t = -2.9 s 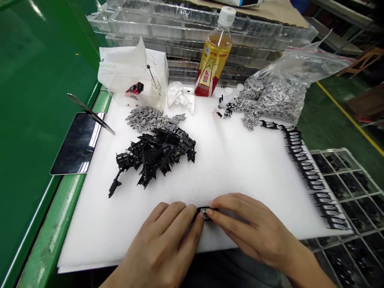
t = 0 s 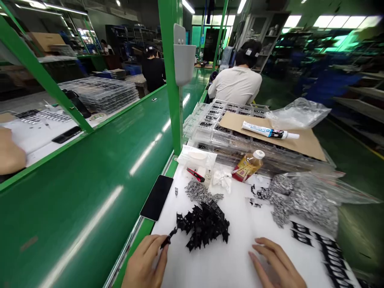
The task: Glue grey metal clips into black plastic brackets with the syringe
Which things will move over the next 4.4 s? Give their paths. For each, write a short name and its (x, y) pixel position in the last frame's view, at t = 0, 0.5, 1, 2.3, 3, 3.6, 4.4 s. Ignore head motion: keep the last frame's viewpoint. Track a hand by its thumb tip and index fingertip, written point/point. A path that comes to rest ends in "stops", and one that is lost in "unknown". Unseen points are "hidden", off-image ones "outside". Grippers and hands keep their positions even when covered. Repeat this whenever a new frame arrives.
black plastic bracket: (169, 238) (170, 223) stops
black plastic bracket: hidden hidden hidden (243, 276) (235, 267) stops
clear glue syringe: hidden (254, 201) (308, 275) outside (280, 264) (276, 278) (271, 274)
right hand: (254, 265)/(251, 254) (249, 205)/(251, 201) (281, 261)/(278, 258) outside (285, 258)/(278, 264) (306, 279)/outside (300, 275)/outside

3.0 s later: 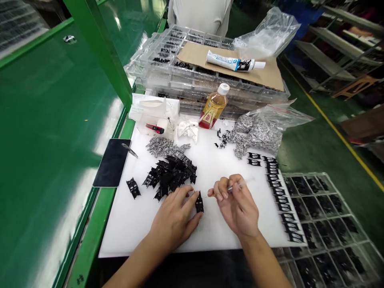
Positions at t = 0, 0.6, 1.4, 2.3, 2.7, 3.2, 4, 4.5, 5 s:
clear glue syringe: (233, 188) (231, 201) (228, 200) (229, 199) (229, 201) (230, 203) (230, 204) (225, 205) (232, 207)
right hand: (238, 182)/(232, 188) (253, 192)/(233, 208) (248, 191)/(232, 207) (250, 191)/(232, 207) (250, 193)/(233, 208) (252, 198)/(234, 211) (253, 199)/(234, 213) (247, 202)/(229, 215) (255, 204)/(234, 216)

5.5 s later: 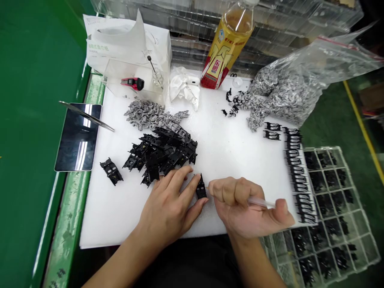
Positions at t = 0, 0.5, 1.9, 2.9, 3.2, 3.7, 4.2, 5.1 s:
clear glue syringe: (247, 199) (246, 200) (238, 192) stops
right hand: (285, 199)/(249, 211) (292, 204)/(249, 210) (278, 188)/(243, 203) (277, 189)/(243, 205) (278, 191)/(244, 206) stops

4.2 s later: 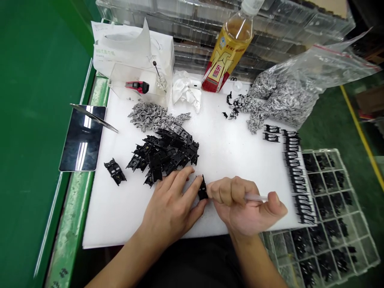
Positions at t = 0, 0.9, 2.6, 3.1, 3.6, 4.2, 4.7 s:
black plastic bracket: (202, 189) (202, 189) hidden (199, 200) (196, 195) (201, 199) (195, 202)
clear glue syringe: (241, 196) (240, 195) hidden (250, 184) (242, 138) (234, 99) (234, 99)
grey metal clip: hidden hidden hidden hidden hidden (192, 119) (209, 169)

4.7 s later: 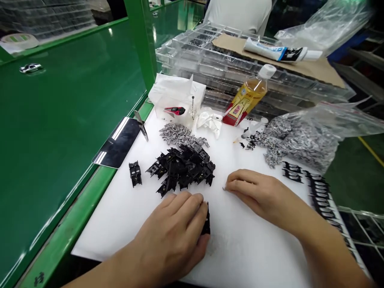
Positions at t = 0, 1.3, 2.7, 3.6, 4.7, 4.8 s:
black plastic bracket: (206, 220) hidden (202, 210) (202, 210) (202, 207) (201, 207)
grey metal clip: (224, 189) (236, 182) (212, 210) (204, 210) hidden hidden
right hand: (237, 192)/(227, 193) (234, 175)/(227, 167) (217, 209)/(213, 209) (210, 211)/(217, 222) (272, 165)/(269, 161) (272, 166)/(268, 162)

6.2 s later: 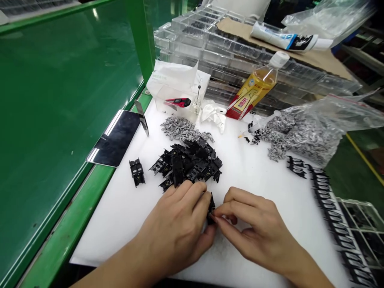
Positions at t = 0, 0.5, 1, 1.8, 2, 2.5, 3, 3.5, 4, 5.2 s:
black plastic bracket: (211, 209) (212, 209) (215, 203) (212, 203) (213, 204) (219, 202) (303, 178) (306, 176) hidden (314, 184)
clear glue syringe: (255, 128) (255, 128) (255, 128) (255, 128) (255, 128) (255, 128) (255, 128) (255, 128) (255, 128) (286, 213)
grey metal clip: (213, 214) (214, 211) (214, 205) (216, 205) (216, 205) (217, 205) hidden hidden hidden hidden
left hand: (211, 219)/(213, 202) (211, 221)/(216, 199) (204, 213)/(212, 214) (207, 214)/(215, 212) (207, 214)/(215, 211) (206, 212)/(214, 210) (217, 218)/(221, 215) (210, 218)/(218, 220) (205, 206)/(206, 183) (220, 236)/(228, 235)
right hand: (220, 216)/(215, 221) (229, 201)/(234, 206) (228, 210)/(217, 199) (226, 209)/(213, 203) (224, 208)/(213, 201) (227, 206)/(217, 196) (312, 185)/(309, 176) (309, 181)/(310, 171) (255, 121)/(257, 123) (295, 224)/(287, 219)

